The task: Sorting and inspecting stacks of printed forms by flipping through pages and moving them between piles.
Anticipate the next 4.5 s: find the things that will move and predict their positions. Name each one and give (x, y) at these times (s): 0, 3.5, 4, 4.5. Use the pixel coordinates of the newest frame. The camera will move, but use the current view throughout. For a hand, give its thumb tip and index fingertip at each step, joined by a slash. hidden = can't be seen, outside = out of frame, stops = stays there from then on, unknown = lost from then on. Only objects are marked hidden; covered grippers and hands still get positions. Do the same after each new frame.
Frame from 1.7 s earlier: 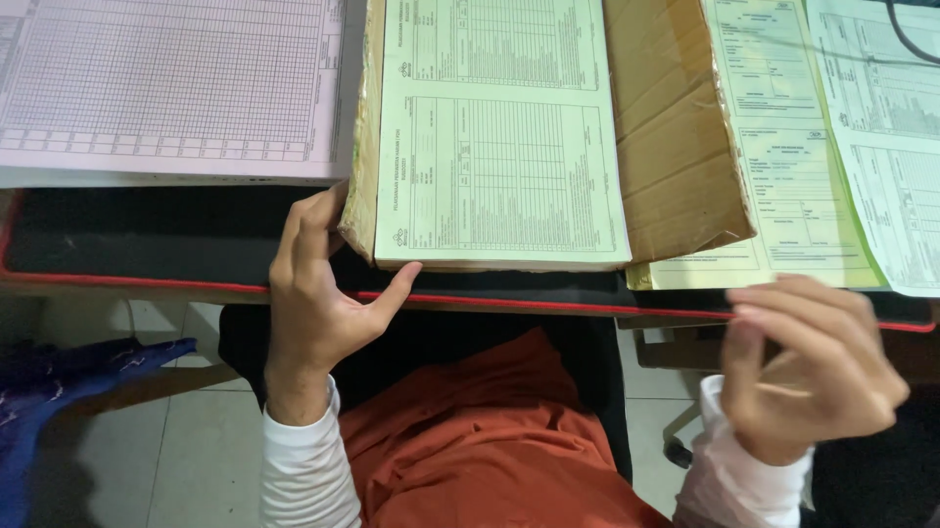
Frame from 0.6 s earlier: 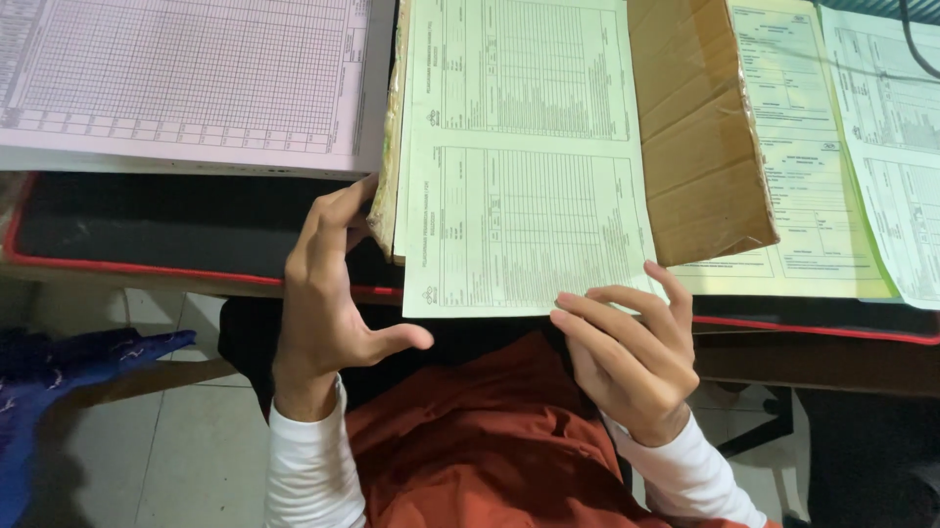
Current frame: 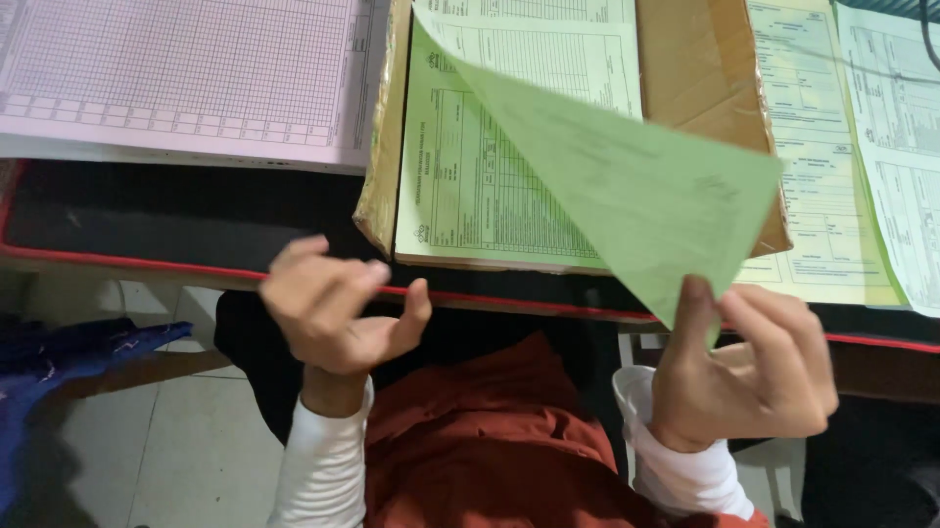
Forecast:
green printed form: (602, 154) hidden (888, 165) (888, 165)
yellow four-panel form: (815, 154) (807, 186) (669, 173) (554, 147)
left hand: (428, 282)/(399, 269) (905, 401)/(842, 428) (716, 354)/(730, 349) (542, 334)/(556, 331)

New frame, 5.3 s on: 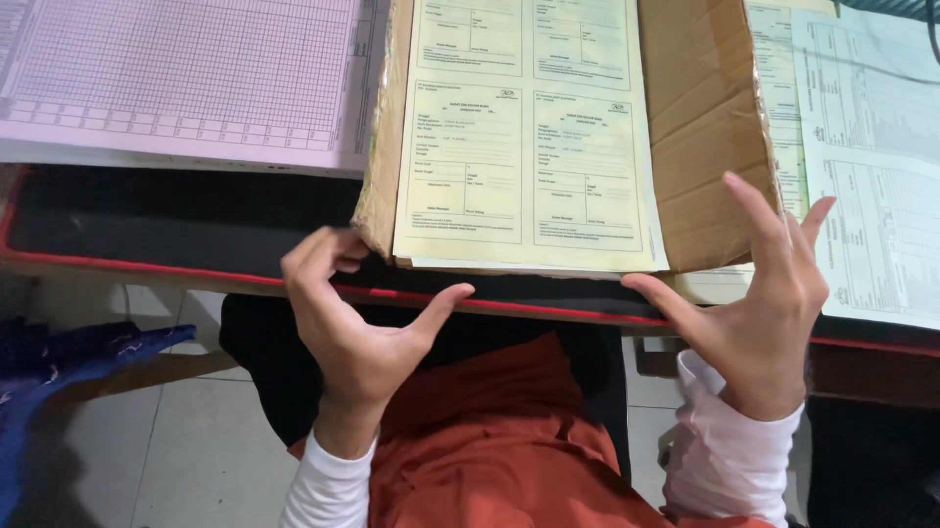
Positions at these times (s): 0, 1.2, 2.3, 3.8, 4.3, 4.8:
pink grid form: (184, 70) (184, 70) (130, 59) (539, 112) (552, 108) (539, 93)
left hand: (467, 284)/(342, 238) (314, 176)/(322, 117) (172, 109)/(176, 85) (419, 199)/(423, 189) (477, 201)/(489, 195) (475, 201)/(492, 190)
right hand: (623, 278)/(733, 184) (642, 260)/(709, 244) (644, 273)/(713, 263) (607, 225)/(619, 226) (653, 180)/(651, 204) (643, 182)/(633, 198)

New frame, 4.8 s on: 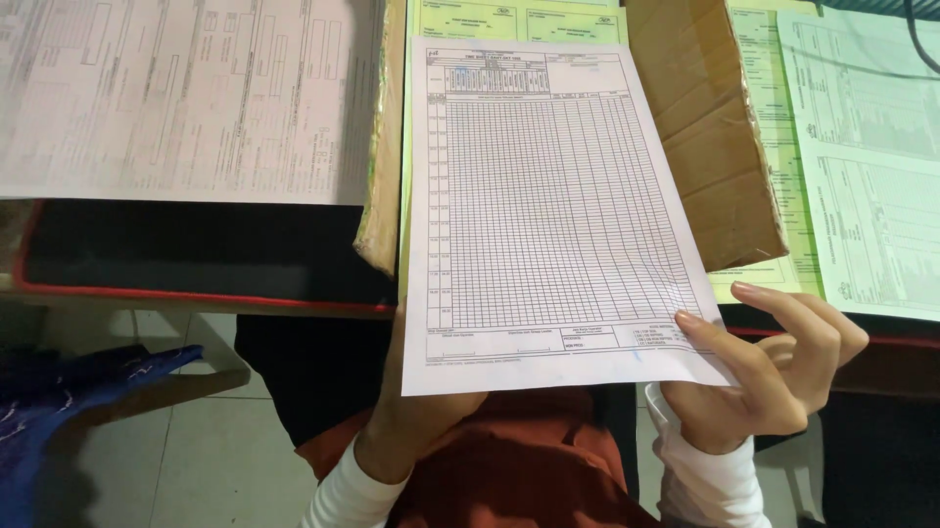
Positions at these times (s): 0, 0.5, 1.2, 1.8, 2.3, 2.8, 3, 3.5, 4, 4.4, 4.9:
green printed form: (869, 158) (869, 158) (869, 158) (869, 158) outside (867, 254) (807, 261) (606, 255) (559, 271) (545, 265) (536, 239)
pink grid form: (546, 213) (530, 240) (530, 240) (530, 240) (530, 240) (530, 240) (530, 240) (530, 240) (530, 240) (530, 240) hidden
left hand: (495, 339)/(512, 324) (533, 518)/outside (477, 469)/(366, 351) (466, 426)/(379, 348) (469, 463)/(372, 351) (467, 450)/(371, 345) (465, 451)/(373, 347) (462, 467)/(373, 342) (473, 487)/(365, 339) (484, 496)/(367, 339) (448, 419)/(371, 349)
right hand: (687, 303)/(679, 323) (649, 420)/(784, 348) (648, 441)/(832, 299) (698, 469)/(898, 357) outside unknown

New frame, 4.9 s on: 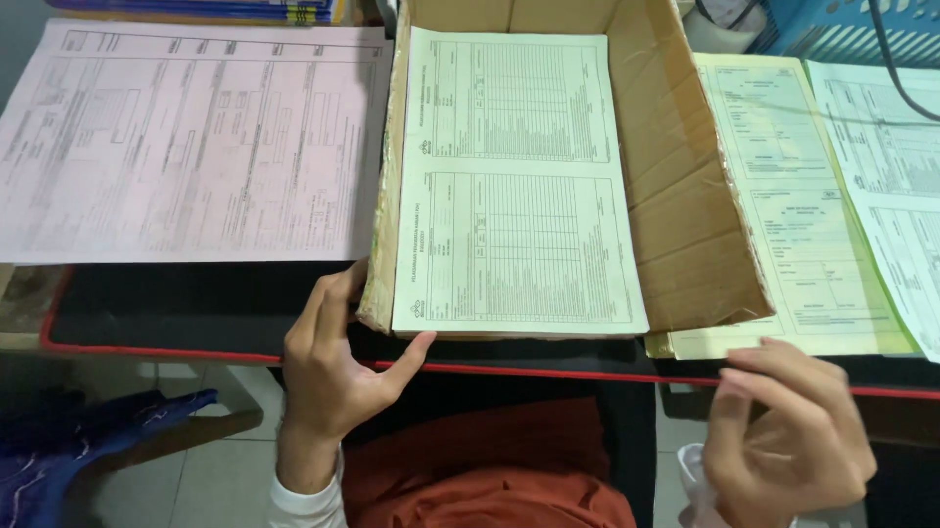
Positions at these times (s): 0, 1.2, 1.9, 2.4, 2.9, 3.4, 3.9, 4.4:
yellow four-panel form: (793, 202) (791, 213) (848, 239) (775, 234) (691, 229) (553, 262) (491, 199) (491, 199)
left hand: (429, 331)/(369, 267) (436, 341)/(364, 283) (448, 343)/(371, 256) (458, 347)/(484, 326) (470, 382)/(491, 359) (476, 392)/(491, 374) (449, 415)/(372, 365) (423, 341)/(360, 313)
right hand: (735, 363)/(726, 373) (793, 345)/(791, 321) (891, 281)/(917, 323) unknown

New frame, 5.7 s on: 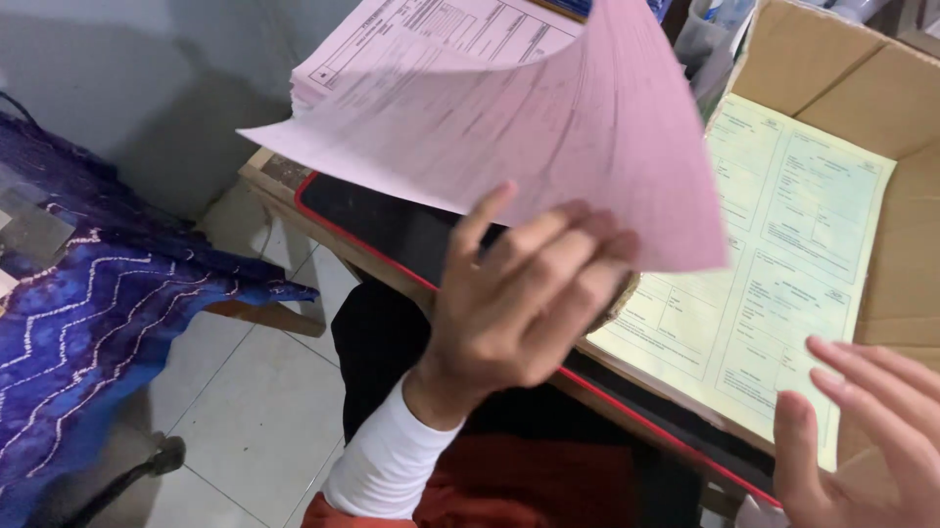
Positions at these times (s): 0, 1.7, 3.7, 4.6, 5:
pink text form: (543, 139) (763, 255) (763, 255) hidden hidden
green printed form: outside outside outside (812, 297) (742, 267)
left hand: (634, 260)/(621, 245) (614, 358)/(587, 249) (607, 368)/(601, 243) (597, 373)/(593, 242) (606, 400)/(594, 243)
right hand: (788, 388)/(823, 375) (792, 443)/outside outside (665, 407)/(648, 358) (697, 416)/(714, 383)

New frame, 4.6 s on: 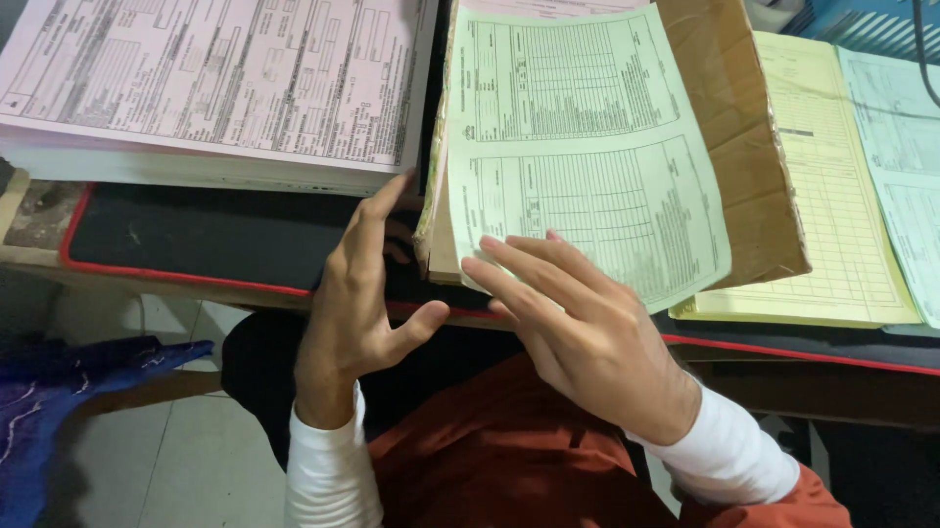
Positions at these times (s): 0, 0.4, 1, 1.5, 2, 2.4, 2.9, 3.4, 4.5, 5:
green printed form: (587, 154) (549, 151) (562, 139) (562, 139) (562, 139) (562, 139) hidden hidden hidden hidden
yellow table form: (825, 176) (825, 176) (825, 176) (838, 213) (782, 177) (661, 157) (560, 149) stops
left hand: (448, 306)/(403, 182) (482, 324)/(406, 183) (464, 273)/(406, 184) (458, 276)/(403, 188) (463, 277)/(407, 191) (471, 292)/(409, 185) (488, 325)/(405, 185) (479, 292)/(418, 204) (303, 166)/(356, 156) (489, 373)/(494, 363)
right hand: (512, 308)/(477, 272) (565, 301)/(564, 266) (852, 315)/(837, 273) (881, 283)/(893, 289) (899, 275)/(872, 274) (625, 271)/(578, 269) (566, 330)/(600, 268) (629, 300)/(786, 216) (772, 337)/(890, 260) outside

